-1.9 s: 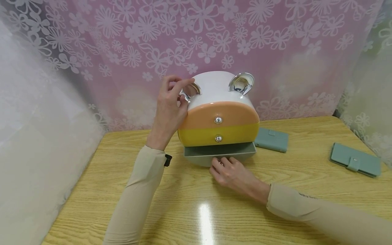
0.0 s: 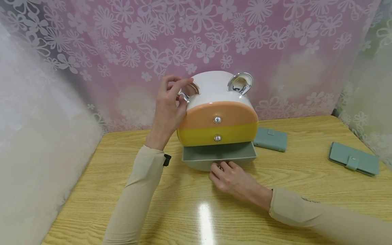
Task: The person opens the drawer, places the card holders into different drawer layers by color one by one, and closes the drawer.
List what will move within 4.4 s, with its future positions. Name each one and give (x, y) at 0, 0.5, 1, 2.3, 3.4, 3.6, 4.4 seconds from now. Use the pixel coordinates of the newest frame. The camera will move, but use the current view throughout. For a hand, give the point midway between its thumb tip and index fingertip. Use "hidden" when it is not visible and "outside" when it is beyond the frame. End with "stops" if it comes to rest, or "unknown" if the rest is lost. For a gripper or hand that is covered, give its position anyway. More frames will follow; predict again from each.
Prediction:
right hand: (220, 171) (220, 174) (220, 178) (221, 184) (230, 172) (234, 169) (253, 158)

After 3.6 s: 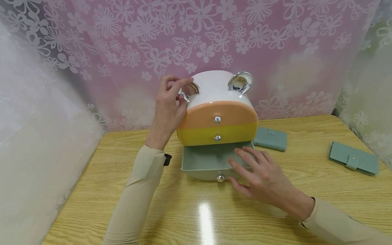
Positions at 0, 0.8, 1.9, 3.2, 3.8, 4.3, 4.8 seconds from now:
teal card holder: (354, 159) (354, 159) (354, 159) (354, 159) (354, 159) (354, 159) (346, 155)
right hand: (234, 168) (253, 157) (280, 143) (309, 143) (327, 152) (330, 157) (334, 156)

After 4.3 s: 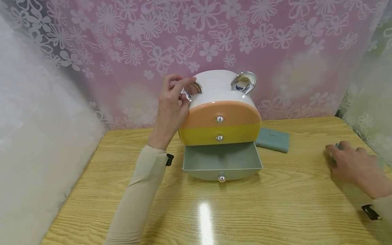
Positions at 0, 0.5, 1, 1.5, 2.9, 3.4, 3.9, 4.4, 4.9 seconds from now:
teal card holder: (355, 159) (354, 158) (350, 158) (340, 154) (325, 144) (318, 143) (306, 143) (295, 145) (286, 146)
right hand: (333, 159) (338, 158) (337, 157) (331, 154) (318, 144) (311, 143) (301, 142) (295, 142) (286, 143)

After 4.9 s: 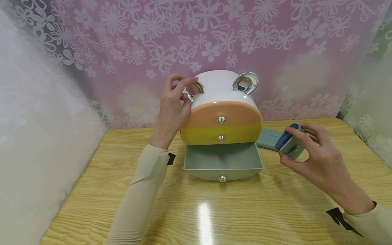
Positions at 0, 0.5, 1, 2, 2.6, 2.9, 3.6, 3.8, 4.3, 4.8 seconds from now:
teal card holder: (292, 142) (286, 142) (275, 143) (249, 147) (242, 152) (240, 153) (230, 153) (227, 154) (220, 158) (217, 161)
right hand: (288, 143) (283, 145) (273, 147) (247, 150) (238, 156) (235, 156) (229, 159) (225, 161) (218, 165) (217, 165)

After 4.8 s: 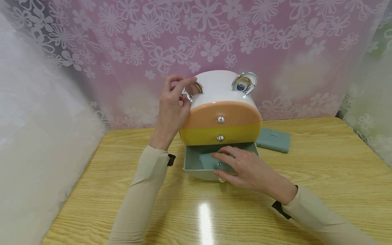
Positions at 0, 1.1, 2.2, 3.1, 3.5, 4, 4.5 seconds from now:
right hand: (217, 165) (236, 160) (266, 150) (276, 141) stops

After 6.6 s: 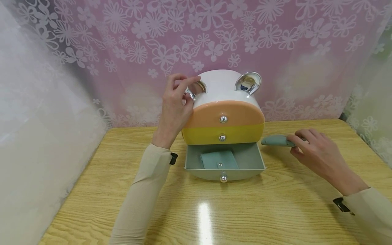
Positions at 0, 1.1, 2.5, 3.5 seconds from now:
teal card holder: (280, 141) (289, 142) (249, 155) (229, 155)
right hand: (293, 144) (309, 147) (267, 159) (243, 156)

